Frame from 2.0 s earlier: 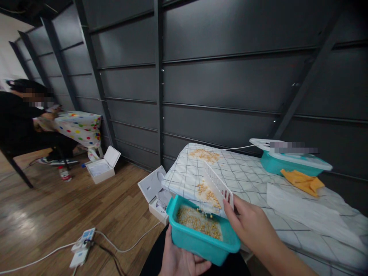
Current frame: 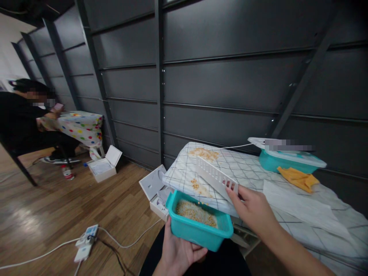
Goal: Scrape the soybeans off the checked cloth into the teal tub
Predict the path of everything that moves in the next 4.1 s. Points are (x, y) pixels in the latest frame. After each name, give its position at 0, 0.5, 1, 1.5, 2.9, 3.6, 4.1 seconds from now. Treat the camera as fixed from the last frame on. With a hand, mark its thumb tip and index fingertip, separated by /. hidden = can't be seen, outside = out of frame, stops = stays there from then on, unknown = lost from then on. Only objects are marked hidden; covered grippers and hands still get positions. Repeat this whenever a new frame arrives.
white slotted plastic divider: (217, 178) (205, 180) (210, 176) (208, 185) (219, 190) (202, 196) (213, 179)
right hand: (226, 189)/(230, 201) (220, 189)/(215, 190) (223, 182)/(218, 181) (218, 181)/(215, 183) (231, 204)/(229, 210) (219, 202)/(208, 196) (228, 190)/(220, 183)

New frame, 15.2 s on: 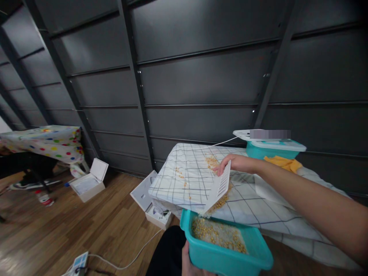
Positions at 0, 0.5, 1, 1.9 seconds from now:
teal plastic tub: (224, 245) (227, 246) (227, 250) (223, 254)
white slotted plastic divider: (219, 189) (228, 162) (236, 163) (233, 186)
large pile of soybeans: (221, 197) (219, 188) (219, 188) (219, 194)
left hand: (189, 236)/(220, 237) (198, 241)/(219, 234) (195, 245)/(222, 241) (186, 247)/(222, 251)
right hand: (219, 171)/(221, 174) (242, 161)/(238, 161) (256, 172)/(248, 172) (251, 194)/(250, 201)

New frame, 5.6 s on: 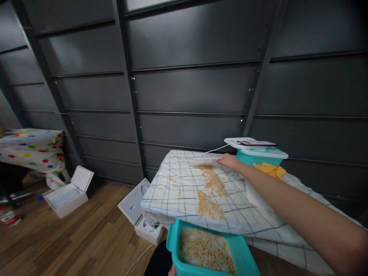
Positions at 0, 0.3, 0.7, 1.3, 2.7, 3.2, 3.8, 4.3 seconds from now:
white slotted plastic divider: (205, 162) (206, 164) (209, 170) (213, 181) (217, 189) (217, 192) (218, 193) (262, 191)
large pile of soybeans: (211, 192) (211, 193) (211, 194) (213, 198) (214, 205) stops
right hand: (219, 162)/(214, 163) (222, 166)/(216, 166) (224, 171)/(218, 173) (232, 183)/(231, 189) (238, 192)/(243, 201) (239, 197)/(233, 200) (238, 194)/(234, 201) (279, 202)/(282, 211)

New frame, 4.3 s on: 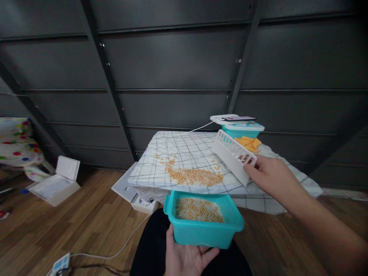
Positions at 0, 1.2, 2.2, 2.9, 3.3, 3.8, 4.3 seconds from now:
teal plastic tub: (202, 219) (201, 218) (201, 219) (202, 218) (201, 218) (196, 218) (195, 217)
white slotted plastic divider: (233, 156) (220, 175) (213, 159) (203, 166) (204, 173) (204, 179) (191, 157)
large pile of soybeans: (194, 176) (193, 177) (185, 176) (186, 176) (185, 177) (180, 177) (182, 175)
right hand: (245, 163)/(247, 170) (227, 182)/(230, 195) (223, 170)/(226, 181) (217, 176)/(219, 185) (217, 185)/(220, 198) (217, 197)/(212, 190) (206, 161)/(203, 159)

